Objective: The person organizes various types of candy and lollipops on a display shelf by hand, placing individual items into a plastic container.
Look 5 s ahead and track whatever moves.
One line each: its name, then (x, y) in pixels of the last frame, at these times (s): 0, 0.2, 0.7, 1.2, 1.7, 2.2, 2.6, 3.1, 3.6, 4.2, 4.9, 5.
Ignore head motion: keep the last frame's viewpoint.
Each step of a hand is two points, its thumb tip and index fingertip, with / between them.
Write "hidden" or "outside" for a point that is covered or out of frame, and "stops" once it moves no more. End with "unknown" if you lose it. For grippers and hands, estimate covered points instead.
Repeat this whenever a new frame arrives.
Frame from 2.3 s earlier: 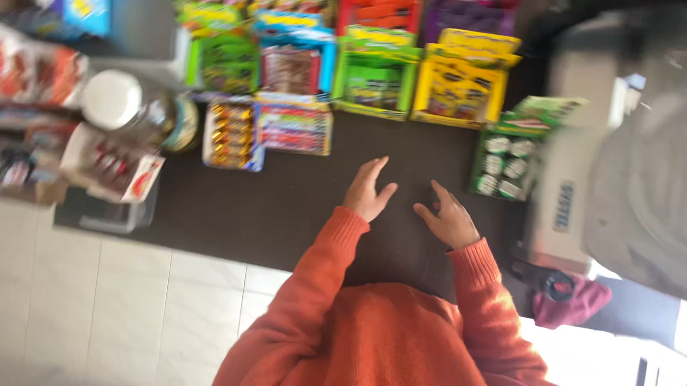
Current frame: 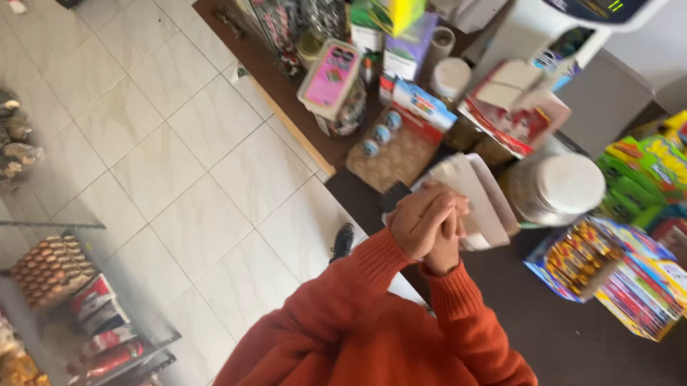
pink-lidded rectangular candy tub: (331, 77) (331, 77) (310, 59) (316, 71) (338, 107) (336, 97) (324, 110) (329, 111) (323, 90) (331, 86) stops
round clear plastic lollipop container: (343, 114) (343, 114) (343, 114) (343, 114) (343, 114) (347, 113) (327, 142) (291, 152) (283, 157) (307, 161) (471, 303) (484, 306)
round clear plastic lid: hidden hidden hidden hidden (324, 83) (319, 83) (300, 112) (265, 121) (260, 131) (281, 125) (518, 308) (541, 318)
left hand: (440, 193)/(423, 186) (390, 161)/(404, 158) (309, 86)/(298, 72) (305, 91)/(308, 83) (301, 104)/(302, 110) (315, 81)/(312, 80) (290, 109)/(286, 110) (255, 123)/(270, 117) (241, 137)/(262, 129) (259, 124)/(295, 115) (465, 256)/(505, 276) (495, 273)/(524, 291)
right hand: (419, 206)/(415, 189) (375, 183)/(372, 165) (329, 110)/(344, 94) (335, 112)/(343, 115) (346, 119)/(361, 115) (342, 110)/(353, 106) (327, 118)/(336, 113) (333, 116)/(337, 118) (320, 97)/(337, 103) (331, 105)/(338, 106) outside/(578, 318) outside/(594, 334)

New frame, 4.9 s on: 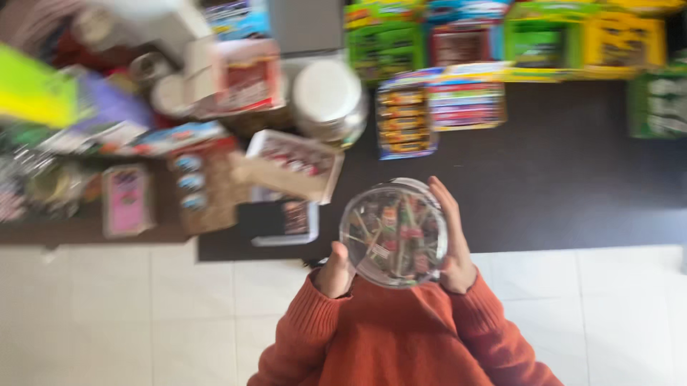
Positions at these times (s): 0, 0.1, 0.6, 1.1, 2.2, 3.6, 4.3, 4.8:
round clear plastic lollipop container: (394, 233) (423, 215) (493, 184) (512, 167) (522, 140) (521, 146) (527, 140) (518, 142)
round clear plastic lid: (393, 235) (419, 215) (492, 183) (513, 164) (531, 133) (597, 113) (609, 101) (609, 101)
left hand: (330, 243)/(376, 210) (363, 222)/(400, 199) (459, 183)/(447, 165) (508, 209)/(465, 153) (519, 180)/(482, 124) (513, 184)/(492, 144) (526, 175)/(505, 147) (520, 175)/(499, 163)
right hand: (450, 279)/(431, 190) (470, 256)/(454, 182) (514, 207)/(504, 175) (529, 188)/(523, 159) (514, 183)/(532, 130) (579, 131)/(578, 121) (549, 142)/(547, 129) (476, 156)/(511, 136)

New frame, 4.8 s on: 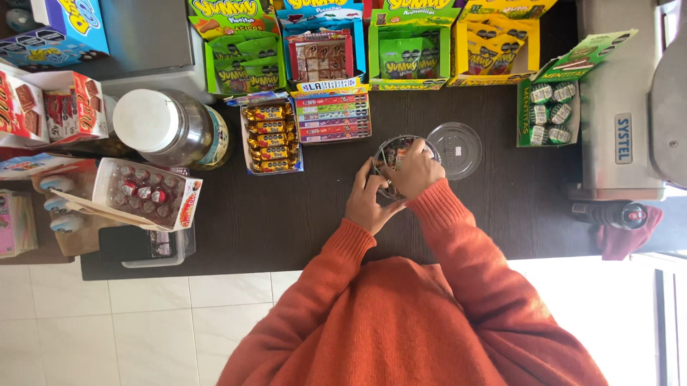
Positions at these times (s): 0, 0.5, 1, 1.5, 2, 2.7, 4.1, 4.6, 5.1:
bunch of wrapped lollipops: hidden hidden (404, 150) (420, 165) (438, 155) (443, 119) (454, 25) (508, 54) (505, 53)
red and green wrapped lollipop: hidden hidden hidden hidden (406, 157) (405, 123) (418, 75) stops
left hand: (407, 201)/(384, 187) (408, 204)/(385, 181) (402, 208)/(383, 170) (394, 193)/(384, 171) (401, 182)/(390, 160) (398, 129)/(402, 119) (414, 81)/(409, 61) (414, 80)/(405, 85) (412, 86)/(403, 79)
right hand: (380, 172)/(415, 153) (377, 168)/(412, 152) (392, 165)/(414, 144) (414, 164)/(419, 164) (428, 152)/(421, 148) (442, 115)/(430, 116) (442, 34)/(447, 27) (500, 45)/(503, 45) (510, 54)/(510, 54)

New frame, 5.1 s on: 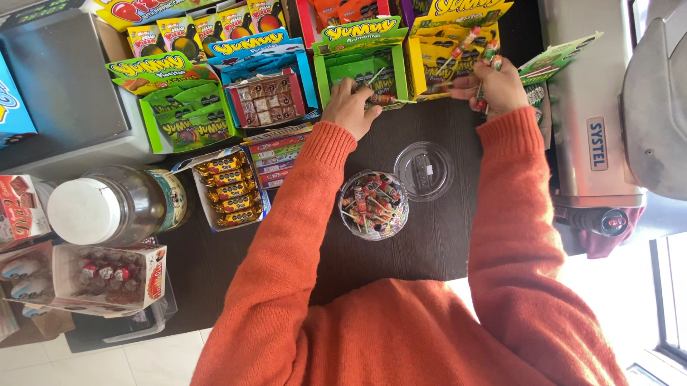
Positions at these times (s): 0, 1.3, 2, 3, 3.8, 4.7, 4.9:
small red box of chocolates: (266, 101) (266, 101) (266, 101) (283, 84) (464, 120) stops
bunch of wrapped lollipops: (472, 64) (457, 60) stops
left hand: (378, 106)/(368, 97) (354, 198)/(355, 193) (349, 217)/(345, 197) (263, 68)/(257, 78) (438, 101)/(442, 108) (405, 136)/(417, 135) (392, 157)/(408, 161)
right hand: (477, 64)/(478, 64) (388, 174)/(387, 173) (361, 210)/(374, 183) (354, 209)/(369, 186) (351, 208)/(365, 182) (342, 215)/(347, 184) (346, 213)/(352, 186)

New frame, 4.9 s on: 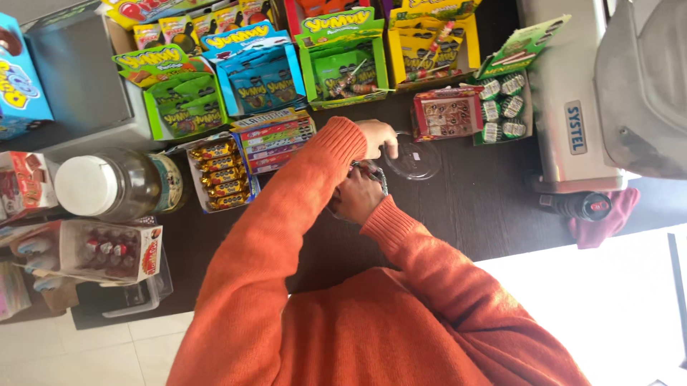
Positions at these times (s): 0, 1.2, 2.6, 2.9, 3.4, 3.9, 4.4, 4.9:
round clear plastic lollipop container: (357, 190) (353, 196) (340, 195) (339, 196) (329, 198) (327, 197) (330, 196) (316, 201)
round clear plastic lid: (412, 157) (362, 146) stops
bunch of wrapped lollipops: hidden (347, 181) (358, 172) (346, 151) (250, 82) (262, 89) (214, 85) (185, 119)
left hand: (378, 152)/(393, 156) (327, 192)/(331, 170) (318, 186)/(312, 168) (316, 190)/(309, 172) (306, 207)/(306, 193) (304, 206)/(306, 194) (305, 206)/(308, 196) (295, 203)/(298, 194)
right hand: (332, 205)/(339, 180) (334, 200)/(344, 179) (335, 188)/(336, 173) (317, 161)/(323, 151) (242, 99)/(231, 74) (261, 94)/(252, 90) (208, 96)/(210, 93) (185, 129)/(169, 121)

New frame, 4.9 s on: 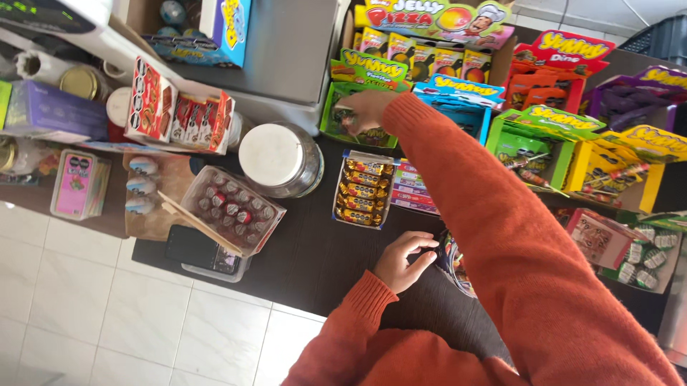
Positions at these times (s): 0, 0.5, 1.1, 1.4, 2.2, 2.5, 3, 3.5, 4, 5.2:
round clear plastic lollipop container: (459, 263) (459, 263) (482, 260) (484, 260) (483, 264) (483, 265) (480, 261) (483, 261) (486, 261) (474, 259)
bunch of wrapped lollipops: hidden hidden hidden hidden hidden hidden (469, 245) (505, 255) (548, 180) (410, 118)
left hand: (434, 253)/(437, 244) (435, 256)/(438, 247) (450, 255)/(455, 245) (449, 256)/(461, 242) (448, 257)/(459, 243) (447, 258)/(458, 244) (448, 257)/(458, 242) (450, 256)/(459, 240) (453, 261)/(463, 246) (455, 265)/(463, 251)
right hand: (351, 130)/(336, 114) (362, 116)/(345, 96) (499, 261)/(497, 243) (440, 264)/(459, 227) (434, 257)/(445, 227) (435, 258)/(442, 229) (448, 271)/(454, 246) (487, 264)/(490, 243) (517, 188)/(529, 183) (394, 121)/(397, 113)

